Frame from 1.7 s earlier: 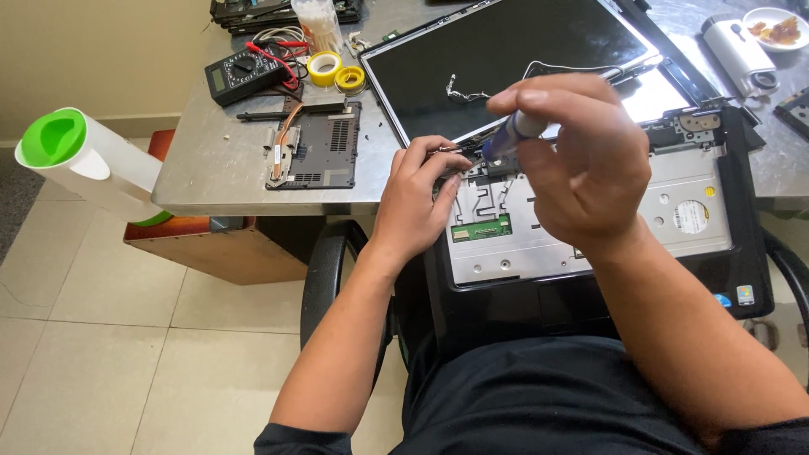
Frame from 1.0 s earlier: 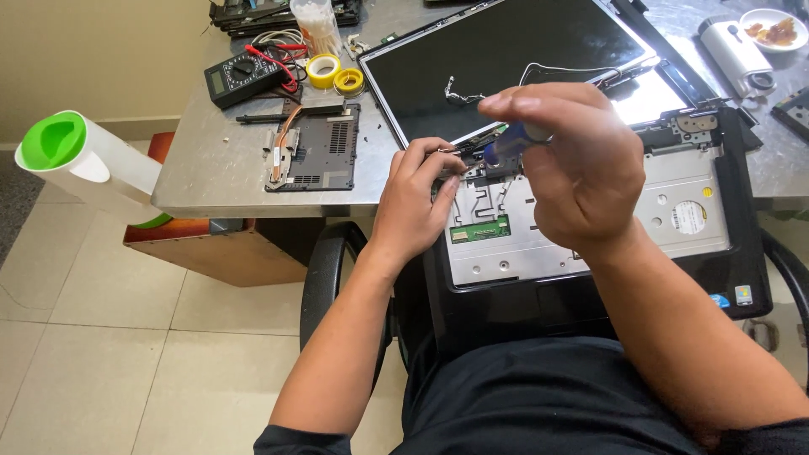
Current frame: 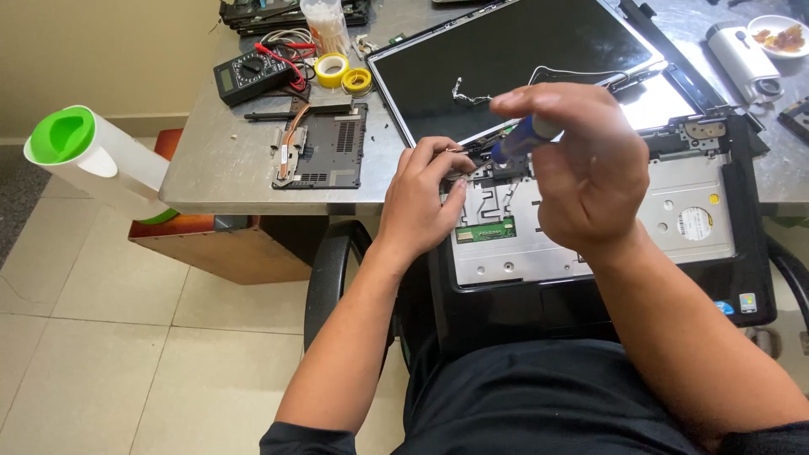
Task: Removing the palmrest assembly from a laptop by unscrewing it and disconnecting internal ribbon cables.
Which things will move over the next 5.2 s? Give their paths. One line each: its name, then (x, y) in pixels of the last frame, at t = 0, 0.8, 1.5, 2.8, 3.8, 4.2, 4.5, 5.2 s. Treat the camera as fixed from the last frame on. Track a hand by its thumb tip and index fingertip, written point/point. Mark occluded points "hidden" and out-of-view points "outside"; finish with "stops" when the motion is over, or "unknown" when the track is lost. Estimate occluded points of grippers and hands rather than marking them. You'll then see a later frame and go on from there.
blue-handled screwdriver: (504, 150) (505, 150) (568, 129) (635, 128) outside outside stops
left hand: (461, 182)/(471, 171) (469, 178)/(473, 168) (465, 175)/(468, 167) (367, 131)/(366, 131) (458, 175)/(455, 145) stops
right hand: (547, 138)/(544, 107) (546, 141)/(534, 124) (657, 113)/(660, 95) (716, 108)/(728, 81) outside outside outside outside

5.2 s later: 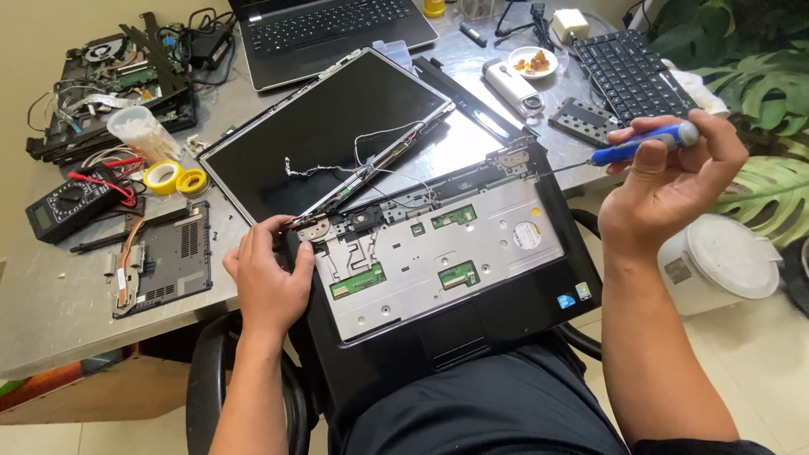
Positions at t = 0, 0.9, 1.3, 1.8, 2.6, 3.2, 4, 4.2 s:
blue-handled screwdriver: (600, 158) (590, 152) (583, 154) stops
right hand: (660, 140)/(689, 121) (651, 133)/(666, 106) (628, 132)/(654, 114) (649, 127)/(672, 92) (638, 123)/(667, 97) (649, 129)/(666, 104) (645, 128)/(659, 99) (628, 124)/(661, 101)

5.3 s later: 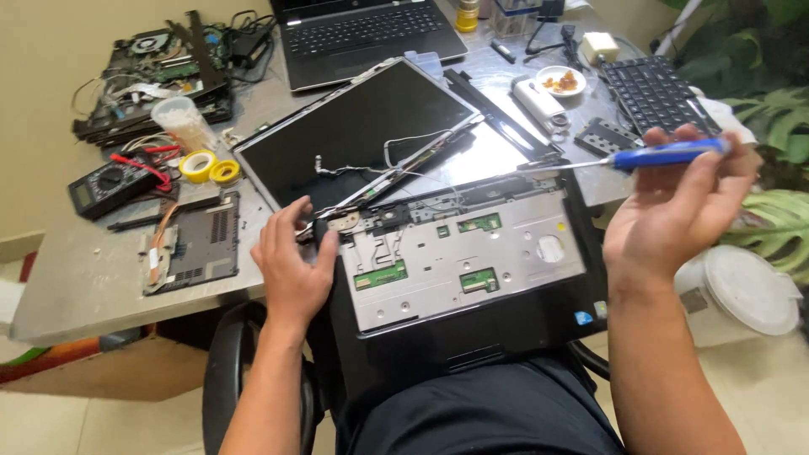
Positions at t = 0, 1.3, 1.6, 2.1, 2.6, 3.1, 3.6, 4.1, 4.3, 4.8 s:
blue-handled screwdriver: (622, 161) (481, 206) (482, 206) (494, 209) (687, 197) (577, 140) (560, 142) stops
black palmrest assembly with silver plate: (465, 274) (480, 273) (480, 273) (488, 270) (476, 274) (471, 275) (471, 275) (453, 274) stops
laptop base with green motherboard: (463, 265) (479, 264) (479, 264) (482, 262) (472, 266) (469, 264) (467, 266) (443, 272) (436, 275) (442, 285)
left hand: (332, 236)/(311, 204) (272, 222)/(267, 217) (251, 234)/(248, 219) (359, 248)/(325, 217) (352, 264)/(313, 216) (342, 269)/(333, 240) (347, 273)/(333, 255) (317, 264)/(311, 260) (293, 256)/(293, 244) (287, 255)/(260, 238)
right hand: (706, 156)/(721, 139) (529, 186)/(528, 181) (529, 187)/(527, 181) (538, 180)/(533, 182) (709, 181)/(707, 203) (599, 154)/(608, 150) (569, 151)/(570, 143) (509, 205)/(512, 185) (498, 211)/(503, 201) (543, 201)/(569, 154)

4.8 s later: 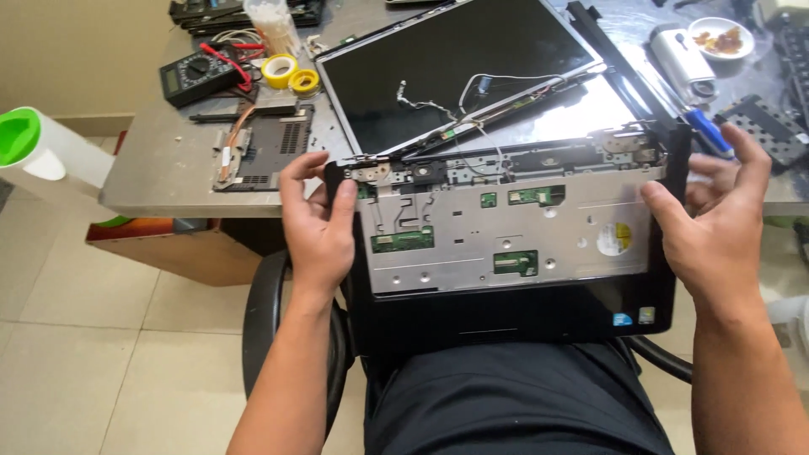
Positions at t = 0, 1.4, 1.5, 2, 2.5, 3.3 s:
black palmrest assembly with silver plate: (509, 246) (521, 186) (520, 186) (496, 152) (486, 125) (571, 298)
left hand: (346, 182)/(324, 159) (334, 193)/(344, 162) (324, 189)/(335, 163) (311, 175)/(327, 154) (283, 192)/(289, 156) (355, 276)/(356, 249)
right hand: (651, 186)/(709, 134) (720, 130)/(712, 120) (722, 131)/(705, 116) (714, 170)/(685, 105) (728, 162)/(751, 91) outside

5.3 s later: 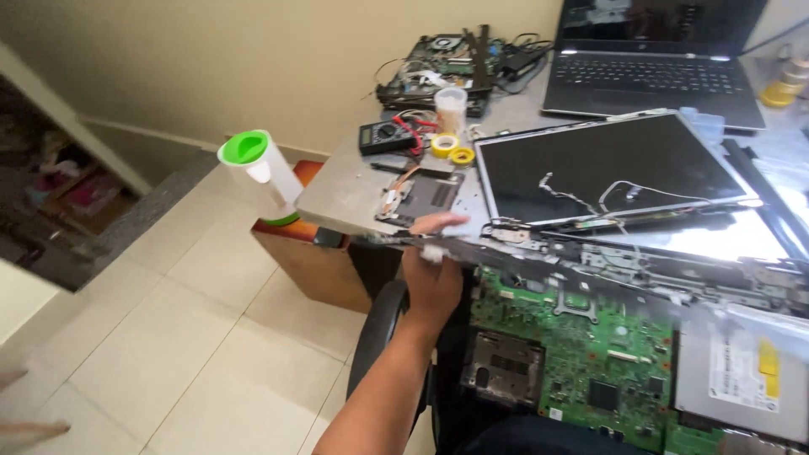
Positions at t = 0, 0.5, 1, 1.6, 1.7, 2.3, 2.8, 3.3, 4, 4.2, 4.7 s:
black palmrest assembly with silver plate: (607, 278) (586, 312) (674, 232) (612, 112) (600, 127) (604, 144) outside outside outside outside outside
laptop base with green motherboard: (632, 348) (632, 348) (632, 348) (636, 347) (635, 347) (638, 349) (615, 339) (607, 330) (610, 332) (613, 334) (622, 344)
left hand: (451, 235)/(454, 219) (440, 253)/(431, 211) (478, 232)/(480, 219) (493, 246)/(484, 222) (492, 249)/(485, 224) (492, 251)/(489, 227) (492, 251)/(489, 224) (487, 244)/(476, 229) (493, 245)/(480, 228) (491, 247)/(481, 229) (498, 285)/(472, 242)

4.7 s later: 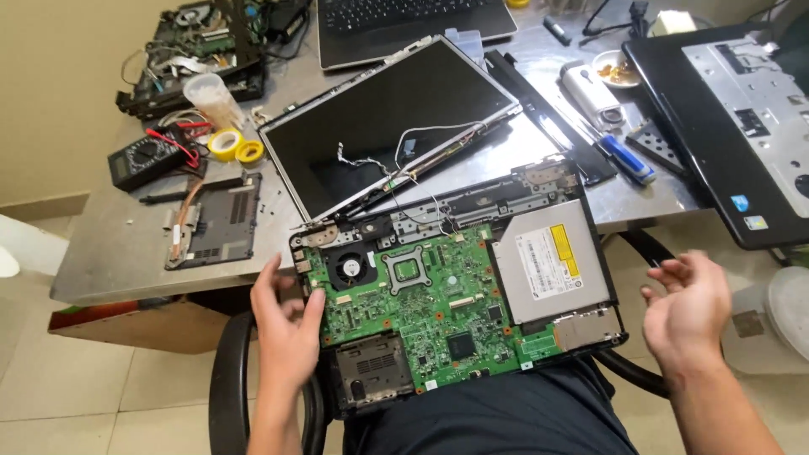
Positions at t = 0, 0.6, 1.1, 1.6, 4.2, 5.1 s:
blue-handled screwdriver: (603, 140) (603, 140) (603, 140) (593, 134) (496, 233) (451, 196)
laptop base with green motherboard: (453, 288) (447, 292) (438, 279) (443, 281) (434, 279) (441, 286)
left hand: (318, 292)/(278, 257) (331, 327)/(310, 320) (324, 317)/(308, 307) (321, 328)/(291, 300) (294, 249)/(288, 238) (303, 247)/(304, 232)
right hand: (687, 259)/(685, 261) (583, 242)/(585, 228) (615, 172)/(621, 142) (621, 160)/(612, 143) (492, 262)/(497, 235) (472, 190)/(470, 162)

